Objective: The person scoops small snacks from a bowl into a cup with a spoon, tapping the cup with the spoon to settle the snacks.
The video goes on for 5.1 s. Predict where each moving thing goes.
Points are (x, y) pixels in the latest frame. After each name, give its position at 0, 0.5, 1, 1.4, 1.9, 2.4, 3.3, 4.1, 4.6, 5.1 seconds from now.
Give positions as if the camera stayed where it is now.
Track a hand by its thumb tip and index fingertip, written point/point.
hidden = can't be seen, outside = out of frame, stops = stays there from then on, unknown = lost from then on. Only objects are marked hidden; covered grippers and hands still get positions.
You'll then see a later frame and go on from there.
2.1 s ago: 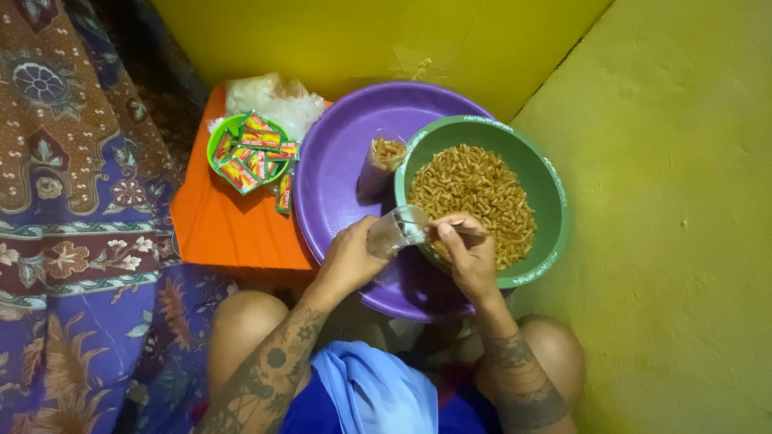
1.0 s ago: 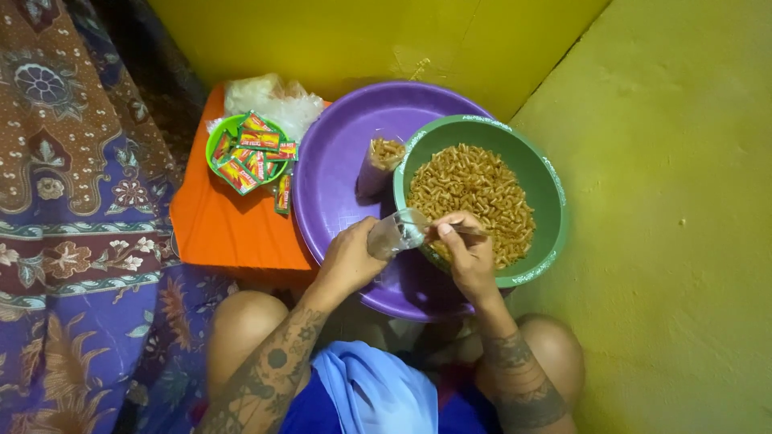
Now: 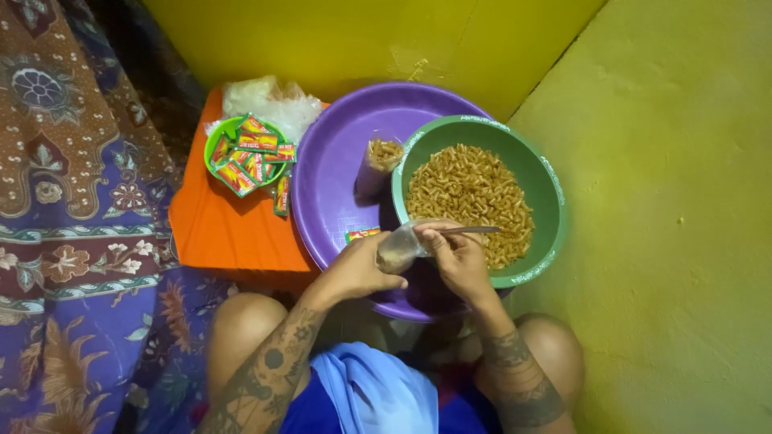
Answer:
metal spoon: (451, 230) (436, 239) (438, 240) (442, 239) (429, 249) (428, 242) (424, 247) (437, 239) (427, 245) (433, 240)
left hand: (401, 288)/(397, 253) (389, 266)/(387, 240) (391, 262)/(388, 239) (389, 261)/(387, 240) (385, 261)/(388, 237) (387, 262)/(388, 242) (394, 266)/(387, 249) (398, 269)/(393, 250) (395, 267)/(388, 250) (390, 266)/(384, 252)
right hand: (423, 233)/(415, 235) (414, 238)/(406, 236) (415, 236)/(406, 233) (421, 232)/(412, 228) (405, 240)/(393, 236) (407, 240)/(400, 236) (402, 245)/(395, 241) (418, 234)/(409, 232) (405, 242)/(397, 238) (414, 235)/(404, 232)

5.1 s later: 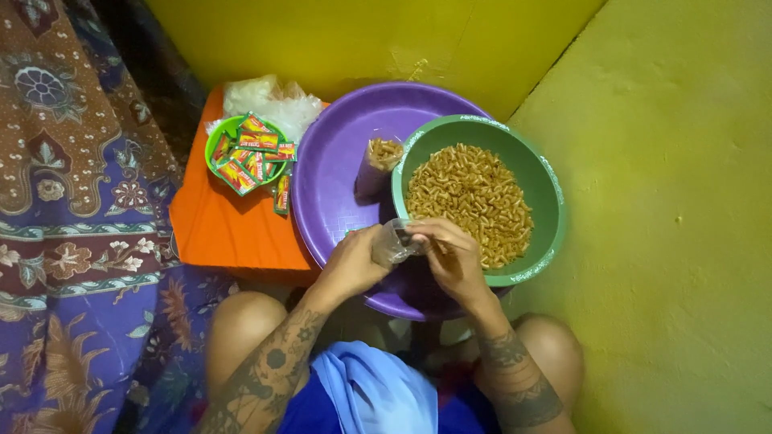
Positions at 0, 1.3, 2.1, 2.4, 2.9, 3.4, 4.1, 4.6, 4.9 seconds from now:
clear plastic snack pouch: (393, 242) (389, 231) (371, 222) (384, 229) (393, 241) (394, 255) (390, 245) (398, 254) (398, 260)
metal spoon: (433, 240) (476, 207) (480, 206) (481, 203) (432, 234) (421, 241) (408, 233) (435, 258) (441, 250)
left hand: (391, 266)/(384, 252) (385, 260)/(381, 237) (386, 257)/(370, 228) (378, 258)/(373, 228) (391, 272)/(384, 248) (392, 275)/(394, 247) (383, 238)/(388, 235) (404, 257)/(402, 224) (405, 304)/(404, 261)
right hand: (414, 235)/(404, 231) (471, 204)/(459, 196) (474, 199)/(467, 216) (480, 199)/(465, 202) (416, 232)/(408, 230) (405, 244)/(403, 245) (400, 246)/(391, 241) (408, 246)/(399, 247) (414, 242)/(405, 244)

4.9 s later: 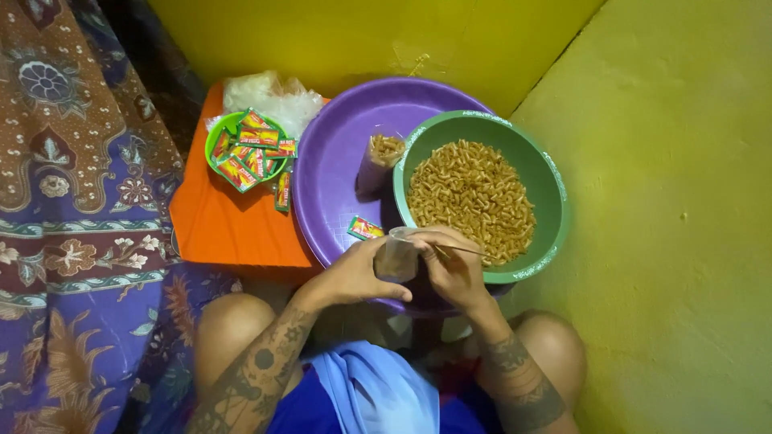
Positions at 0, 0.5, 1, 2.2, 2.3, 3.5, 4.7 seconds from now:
clear plastic snack pouch: (397, 256) (391, 235) (392, 228) (391, 232) stops
metal spoon: (440, 246) (440, 234) (444, 228) (432, 240) (441, 235) (437, 236) (432, 238)
left hand: (404, 300)/(403, 257) (381, 265)/(382, 235) (381, 256)/(381, 234) (388, 262)/(386, 237) (384, 260)/(384, 238) (383, 263)/(383, 241) (389, 266)/(386, 244)
right hand: (413, 238)/(404, 240) (424, 232)/(411, 224) (433, 227)/(424, 221) (415, 241)/(410, 236) (422, 235)/(415, 229) (423, 236)/(413, 234) (416, 240)/(408, 239)

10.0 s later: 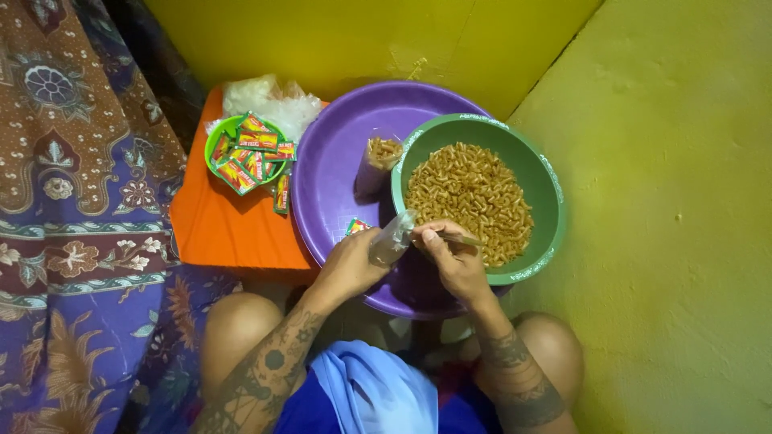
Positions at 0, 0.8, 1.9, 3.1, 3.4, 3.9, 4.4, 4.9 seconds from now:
clear plastic snack pouch: (391, 239) (387, 239) (328, 208) (380, 241) (380, 240) (381, 246) stops
metal spoon: (439, 235) (429, 241) (485, 212) (418, 232) (416, 232) (396, 236) (407, 238) (405, 237)
left hand: (385, 267)/(385, 248) (378, 261)/(383, 240) (347, 241)/(330, 213) (381, 264)/(375, 234) (386, 263)/(376, 236) (378, 260)/(382, 238) (381, 250)/(383, 239) (377, 242)/(380, 232)
right hand: (424, 234)/(413, 234) (409, 242)/(403, 237) (482, 202)/(473, 225) (408, 228)/(398, 235) (404, 232)/(392, 224) (396, 242)/(395, 247) (395, 241)/(393, 243) (393, 242)/(391, 240)

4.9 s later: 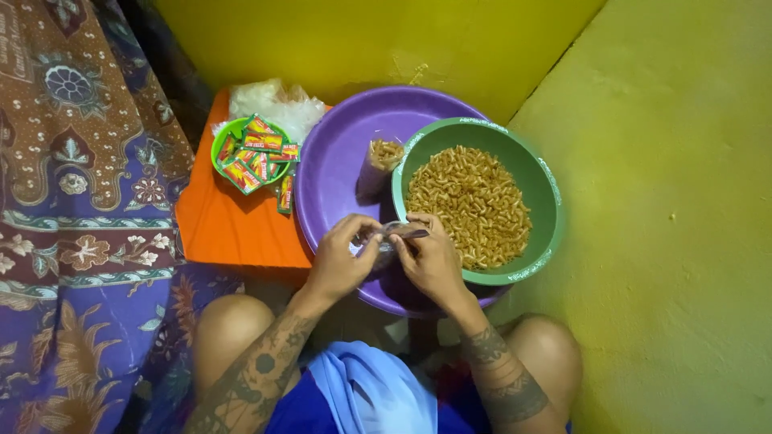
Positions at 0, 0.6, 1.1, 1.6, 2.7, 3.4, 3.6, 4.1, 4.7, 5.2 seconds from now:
clear plastic snack pouch: (380, 244) (388, 254) (386, 241) (389, 230) (386, 227) (388, 232) (390, 238) stops
metal spoon: (407, 235) (430, 251) (432, 238) (443, 246) (458, 238) (460, 241) (430, 243) (453, 239) (452, 238) (443, 238)
left hand: (378, 239)/(382, 229) (382, 227)/(402, 236) (385, 263)/(384, 233) (387, 252)/(380, 229) (388, 252)/(378, 230) (386, 255)/(380, 230) stops
right hand: (395, 239)/(392, 237) (405, 241)/(398, 246) (409, 236)/(407, 228) (425, 243)/(424, 238) (448, 231)/(438, 227) (449, 235)/(446, 233) (408, 248)/(408, 248) (443, 234)/(438, 232) (442, 234)/(438, 233) (433, 236)/(427, 234)

